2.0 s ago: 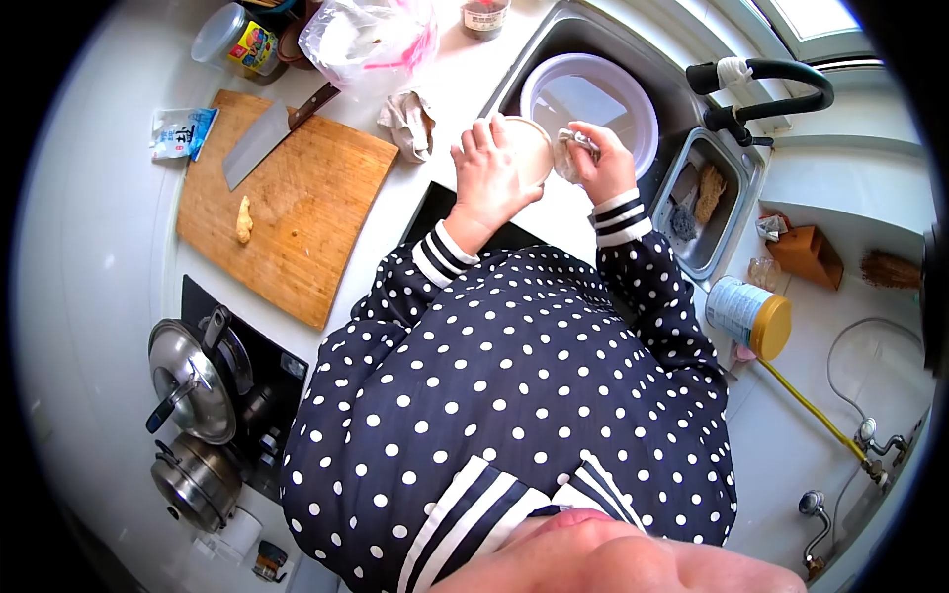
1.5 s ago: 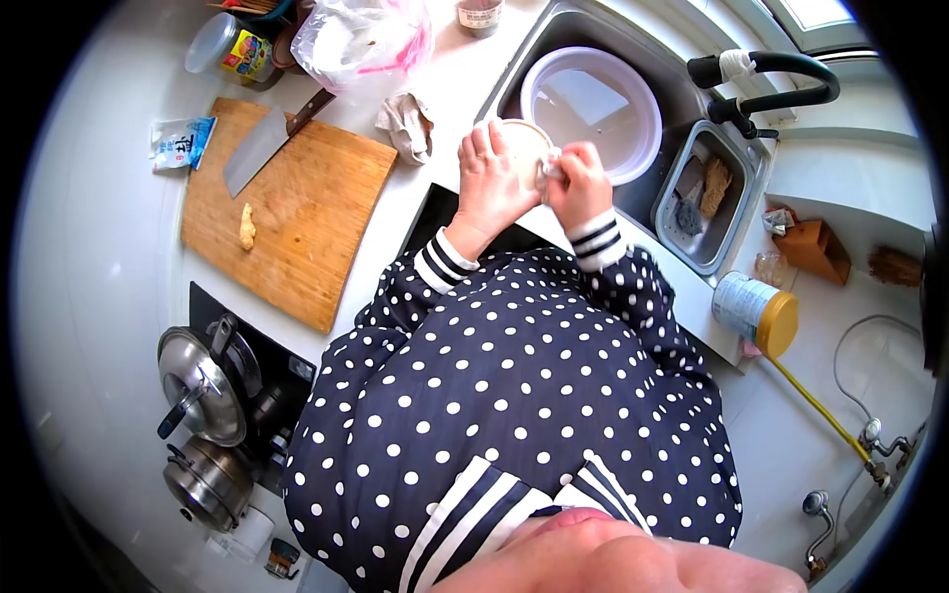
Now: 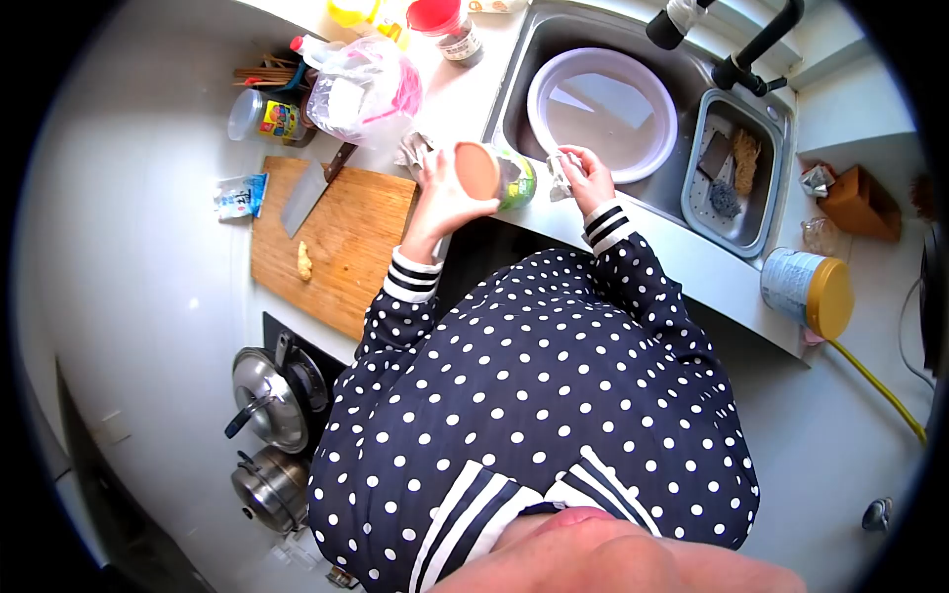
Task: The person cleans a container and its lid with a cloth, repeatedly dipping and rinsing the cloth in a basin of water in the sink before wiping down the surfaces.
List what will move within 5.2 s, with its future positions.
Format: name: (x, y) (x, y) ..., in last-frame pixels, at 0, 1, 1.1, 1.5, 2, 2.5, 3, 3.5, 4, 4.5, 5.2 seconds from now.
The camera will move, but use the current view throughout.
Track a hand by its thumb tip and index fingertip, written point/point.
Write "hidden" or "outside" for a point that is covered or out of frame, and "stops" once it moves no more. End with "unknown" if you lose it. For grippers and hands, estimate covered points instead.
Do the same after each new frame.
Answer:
clear jar with beige lid and green label: (494, 175) (535, 202) (543, 208) (539, 190) (524, 193) (495, 190) (480, 184) (474, 174) (457, 169) (501, 178) (501, 178)
small white wiping cloth: (560, 173) (554, 180) (562, 183) (570, 192) (552, 188) (520, 172) (491, 175) (521, 159) (473, 163) (533, 177) (534, 164)
left hand: (491, 203)/(455, 139) (508, 228)/(546, 166) (511, 226)/(561, 173) (544, 219)/(534, 145) (515, 213)/(520, 151) (490, 219)/(484, 156) (485, 212)/(462, 152) (475, 198)/(435, 149) (474, 192)/(430, 150) (484, 209)/(506, 142) (508, 204)/(479, 141)
right hand: (559, 159)/(557, 151) (553, 175)/(549, 168) (560, 182)/(557, 176) (565, 198)/(574, 184) (551, 199)/(550, 183) (532, 181)/(528, 163) (494, 187)/(488, 167) (526, 159)/(518, 147) (480, 166)/(471, 148) (535, 160)/(539, 153) (504, 168)/(504, 174)

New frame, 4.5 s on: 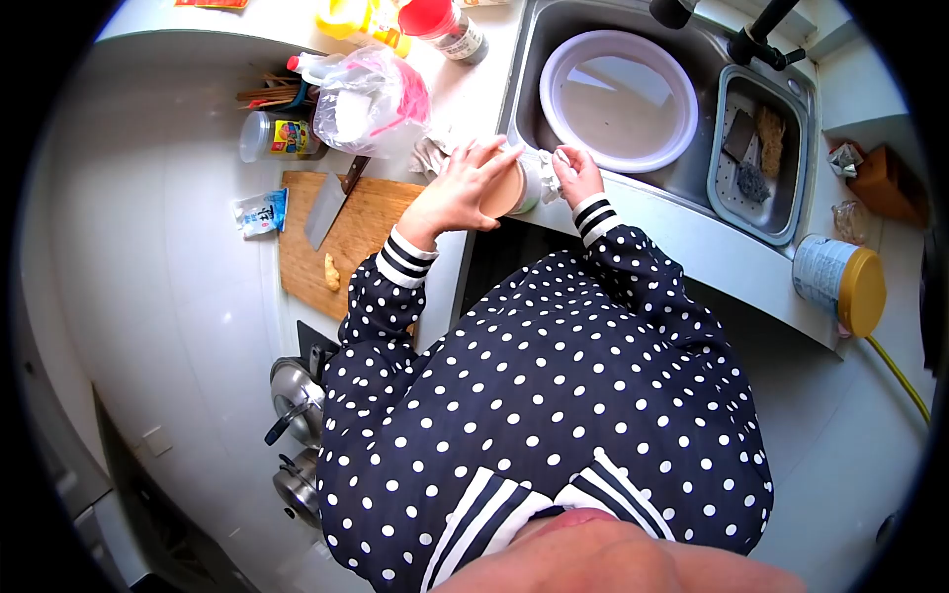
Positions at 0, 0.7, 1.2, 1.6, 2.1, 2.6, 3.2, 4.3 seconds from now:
clear jar with beige lid and green label: (513, 182) (514, 181) (523, 175) (508, 169) (477, 171) (492, 178) (506, 180) (499, 181)
small white wiping cloth: (550, 175) (549, 161) (549, 152) (525, 160) (496, 164) (511, 161) (526, 176) (531, 182)
left hand: (499, 215)/(514, 145) (524, 207)/(487, 145) (518, 212)/(505, 125) (518, 202)/(481, 133) (498, 196)/(451, 139) (503, 210)/(469, 143) (514, 213)/(491, 141) (523, 210)/(462, 152)
right hand: (550, 157)/(553, 149) (520, 167)/(520, 173) (554, 148)/(553, 143) (531, 158)/(530, 148) (501, 172)/(492, 148) (498, 161)/(488, 145) (521, 179)/(513, 159) (521, 184)/(529, 170)

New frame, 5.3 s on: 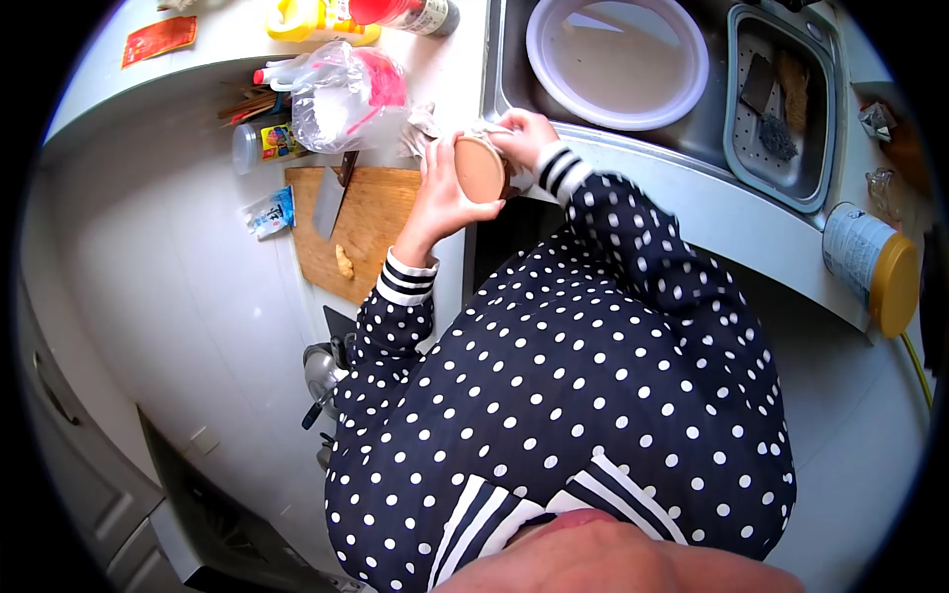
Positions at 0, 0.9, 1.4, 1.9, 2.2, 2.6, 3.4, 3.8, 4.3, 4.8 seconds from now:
clear jar with beige lid and green label: (485, 168) (469, 155) (466, 152) (467, 152) (481, 153) (482, 160) (479, 160) (479, 156) (476, 148) (472, 147)
small white wiping cloth: (492, 132) (498, 136) (491, 145) (496, 143) (499, 89) (624, 46) (639, 64) (619, 63) (631, 44) (660, 36)
left hand: (496, 204)/(459, 130) (483, 187)/(434, 121) (481, 182)/(431, 120) (486, 185)/(431, 115) (485, 181)/(442, 116) (483, 178)/(439, 117) (480, 177)/(438, 115) (482, 178)/(435, 117) (487, 183)/(427, 126) (472, 186)/(415, 139)
right hand: (486, 141)/(495, 136) (477, 135)/(492, 133) (488, 149)/(482, 135) (503, 142)/(493, 130) (510, 93)/(489, 81) (629, 78)/(625, 68) (638, 49)/(642, 39) (608, 67)/(614, 63) (630, 37)/(627, 27) outside/(646, 18)

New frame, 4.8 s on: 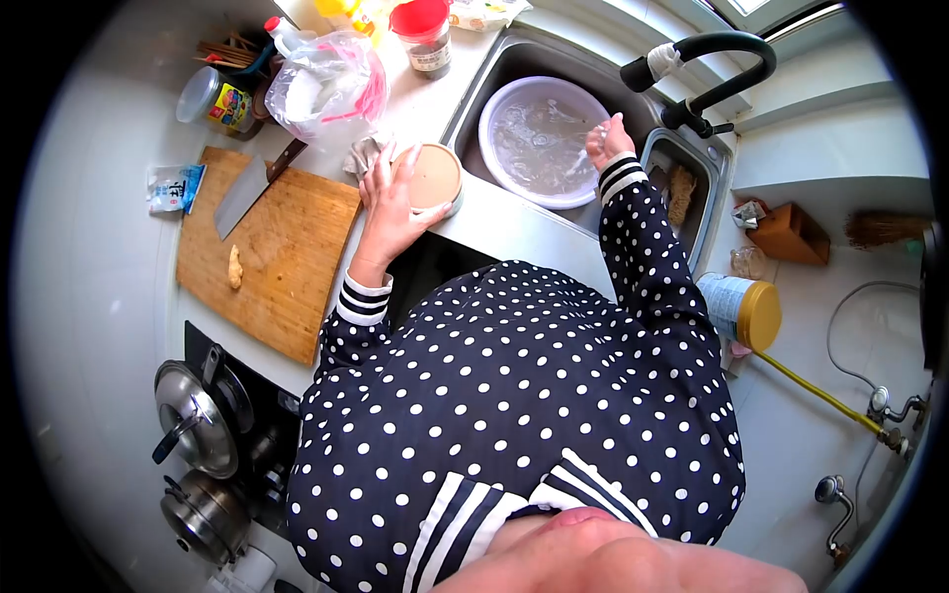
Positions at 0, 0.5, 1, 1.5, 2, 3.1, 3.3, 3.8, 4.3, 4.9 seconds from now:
small white wiping cloth: (603, 138) (603, 131) (600, 133) (526, 158) (627, 114) (793, 134) (809, 146) (763, 113) (567, 158) (431, 159)
left hand: (443, 204)/(418, 144) (438, 191)/(412, 137) (438, 184)/(416, 137) (517, 174)/(514, 148) (627, 223)/(624, 214) (690, 343)/(693, 341) (681, 357)/(680, 354) (748, 395)/(747, 388) (437, 204)/(395, 157) (432, 214)/(382, 153)
right hand: (616, 113)/(600, 123) (596, 106)/(592, 119) (597, 99)/(592, 121) (539, 151)/(519, 144) (633, 117)/(637, 114) (787, 131)/(787, 132) (804, 145)/(806, 146) (762, 120)/(777, 121) (583, 164)/(583, 158) (450, 185)/(448, 163)

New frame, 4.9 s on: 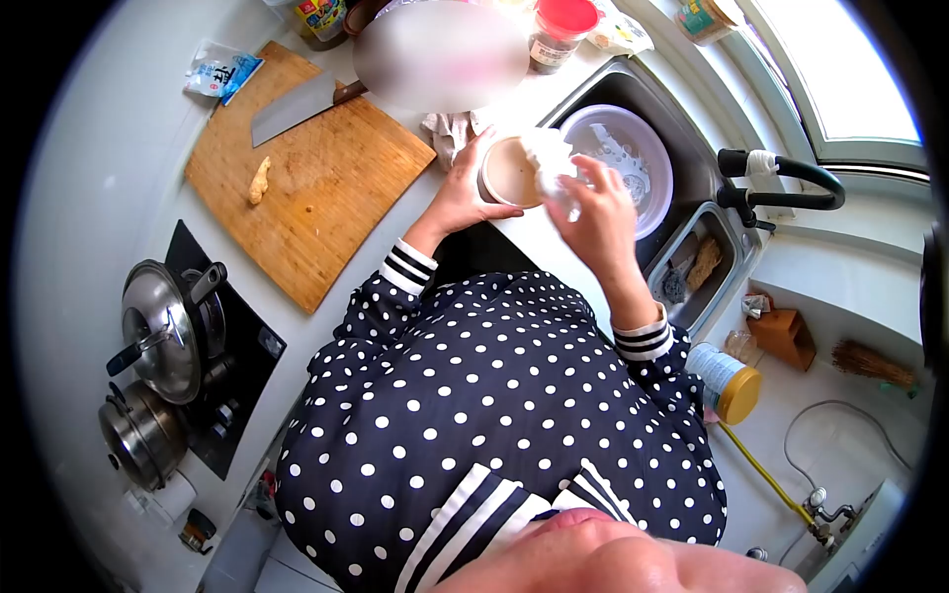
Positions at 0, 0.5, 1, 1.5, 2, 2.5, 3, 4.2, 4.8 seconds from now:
clear jar with beige lid and green label: (513, 172) (518, 176) (503, 174) (511, 173) (519, 172) (505, 172) (508, 157) stops
small white wiping cloth: (552, 163) (533, 148) (528, 152) (488, 130) (535, 133) (523, 150) (574, 175) (542, 151) (540, 158)
left hand: (519, 211)/(491, 129) (524, 209)/(503, 132) (520, 199)/(503, 136) (516, 201)/(504, 150) (524, 210)/(509, 137) (521, 197)/(505, 139) (538, 199)/(489, 130) (541, 146)/(541, 125) (542, 145)/(542, 123)
right hand: (559, 195)/(566, 174) (519, 150)/(532, 115) (499, 173)/(501, 134) (486, 173)/(489, 135) (538, 133)/(540, 133) (492, 195)/(504, 172) (579, 180)/(573, 168) (527, 153)/(527, 141) (552, 144)/(531, 137)

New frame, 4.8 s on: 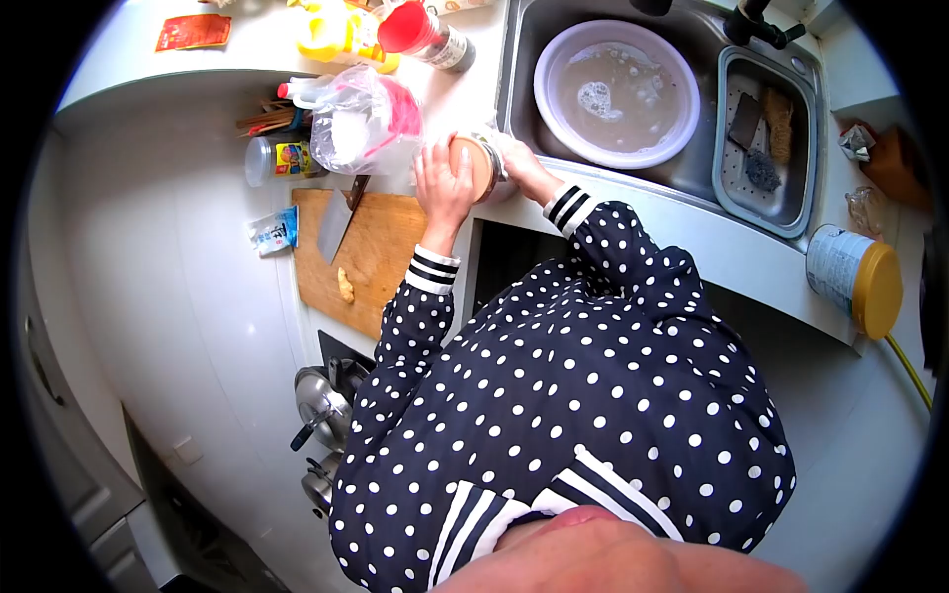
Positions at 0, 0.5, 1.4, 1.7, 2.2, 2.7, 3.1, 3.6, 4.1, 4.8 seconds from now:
clear jar with beige lid and green label: (477, 166) (477, 165) (486, 167) (479, 161) (464, 172) (443, 190) (451, 168) (466, 169) (456, 178) (454, 177)
small white wiping cloth: (500, 148) (502, 135) (497, 137) (493, 136) (502, 149) (427, 173) (480, 166) (464, 197) (416, 177) (614, 103)
left hand: (464, 151)/(453, 133) (490, 175)/(445, 132) (483, 143)/(476, 125) (464, 137)/(449, 130) (430, 154)/(433, 152) (430, 178)/(420, 147) (488, 190)/(475, 157) (457, 162)/(432, 142) (376, 150)/(397, 151) (566, 155)/(557, 138)
right hand: (495, 132)/(481, 137) (502, 147)/(489, 141) (495, 169)/(493, 153) (497, 137)/(488, 137) (501, 158)/(495, 143) (455, 210)/(440, 192) (492, 202)/(479, 142) (489, 200)/(473, 138) (493, 198)/(479, 139) (637, 111)/(633, 89)

